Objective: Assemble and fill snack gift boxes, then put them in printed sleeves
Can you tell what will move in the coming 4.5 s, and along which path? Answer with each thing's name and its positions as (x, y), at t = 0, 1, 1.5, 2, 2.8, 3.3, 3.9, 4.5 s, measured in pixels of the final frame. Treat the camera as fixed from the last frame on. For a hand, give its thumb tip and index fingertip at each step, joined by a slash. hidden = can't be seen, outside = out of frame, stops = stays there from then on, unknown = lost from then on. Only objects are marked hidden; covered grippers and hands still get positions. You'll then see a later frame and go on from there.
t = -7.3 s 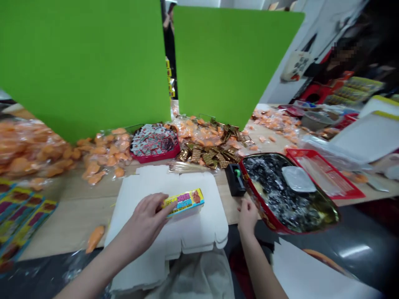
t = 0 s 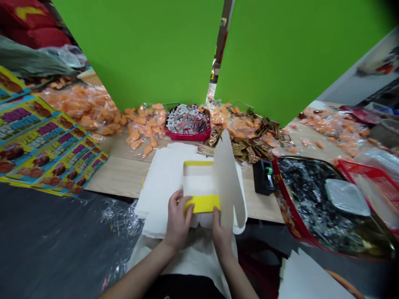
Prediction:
yellow and blue printed snack box with white inside: (207, 187) (193, 188) (196, 188) (199, 187) (190, 189) (196, 186) stops
wooden stick in clear wrapper: hidden hidden (219, 151) (201, 185) (195, 186) (205, 195) stops
small foil tray: (347, 196) (347, 196) (347, 196) (347, 196) (352, 193) (271, 190) (186, 187) (186, 191)
small black round piece in wrapper: hidden hidden hidden hidden hidden (300, 187) (257, 194) (209, 204)
left hand: (190, 205)/(190, 196) (192, 218)/(197, 217) unknown

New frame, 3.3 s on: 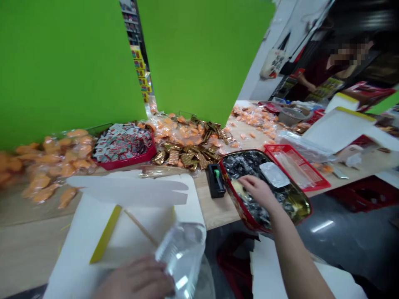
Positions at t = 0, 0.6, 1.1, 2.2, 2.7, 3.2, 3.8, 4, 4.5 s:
small foil tray: (221, 194) (130, 229) (133, 232) (139, 226) stops
small black round piece in wrapper: (242, 181) (205, 206) (161, 239) stops
red and white sachet: hidden hidden hidden (99, 149) (83, 148) (60, 147) (126, 133) hidden hidden
gold foil packet: hidden hidden hidden hidden (185, 134) (189, 137) (200, 146) (204, 148) (160, 247)
orange snack piece in clear bag: hidden hidden hidden hidden (190, 135) (191, 143) (193, 168) (199, 173) (148, 267)
empty clear plastic wrapper: hidden hidden hidden hidden hidden hidden (179, 141) (187, 122) outside
right hand: (240, 187)/(237, 188) (211, 215)/(204, 206) (196, 164)/(197, 163) (199, 159)/(203, 151) (180, 138)/(182, 140) unknown

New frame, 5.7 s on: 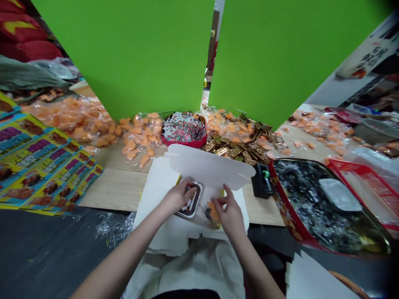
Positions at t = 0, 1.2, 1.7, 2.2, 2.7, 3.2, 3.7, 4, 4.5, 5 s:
yellow and blue printed snack box with white inside: (203, 195) (203, 195) (203, 195) (203, 195) (203, 195) (202, 211) (202, 194) (201, 190) stops
orange snack piece in clear bag: (214, 211) (209, 201) (209, 201) (209, 201) (209, 201) hidden hidden hidden hidden hidden
orange snack piece in clear bag: (144, 160) (127, 163) (194, 192) (190, 196) (190, 196) hidden hidden hidden hidden hidden
left hand: (197, 188)/(197, 187) (134, 155)/(133, 156) (195, 191)/(201, 187) (185, 216)/(194, 213) (173, 175)/(172, 165) (176, 212)/(185, 194) (185, 205)/(187, 184) (187, 192)/(185, 180) (188, 187)/(177, 168) (176, 168)/(180, 168)
right hand: (214, 197)/(222, 185) (219, 211)/(216, 201) (217, 207)/(211, 194) (212, 218)/(212, 205) (241, 192)/(246, 185) (225, 218)/(227, 198) (226, 209)/(225, 193) (239, 175)/(234, 177) (234, 190)/(228, 179) (228, 196)/(227, 183)

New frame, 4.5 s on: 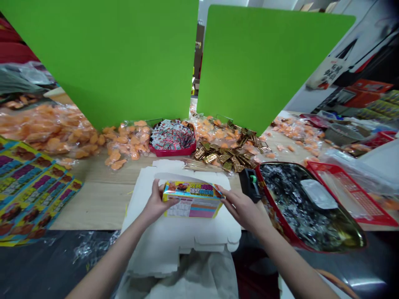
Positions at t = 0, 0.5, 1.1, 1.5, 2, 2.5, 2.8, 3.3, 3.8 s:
yellow and blue printed snack box with white inside: (192, 199) (191, 201) (192, 207) (199, 203) (201, 202) (201, 202) (201, 196) stops
left hand: (177, 198)/(166, 178) (164, 179)/(168, 178) (164, 225)/(173, 208) (180, 209)/(198, 195) (181, 210)/(198, 199) (181, 208)/(198, 197) (186, 204)/(195, 193) (187, 211)/(195, 207) (195, 204)/(197, 198)
right hand: (223, 199)/(217, 187) (217, 205)/(216, 191) (219, 212)/(210, 188) (234, 206)/(235, 193) unknown

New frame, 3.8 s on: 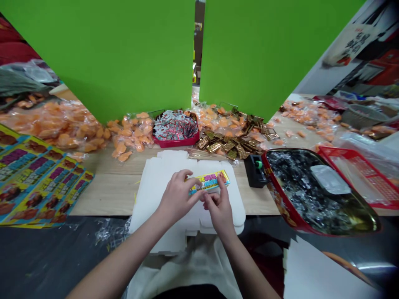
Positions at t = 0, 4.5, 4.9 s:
left hand: (199, 191)/(200, 185) (194, 174)/(192, 168) (181, 233)/(186, 229)
right hand: (205, 194)/(217, 178) (195, 168)/(192, 168) (205, 223)/(202, 209)

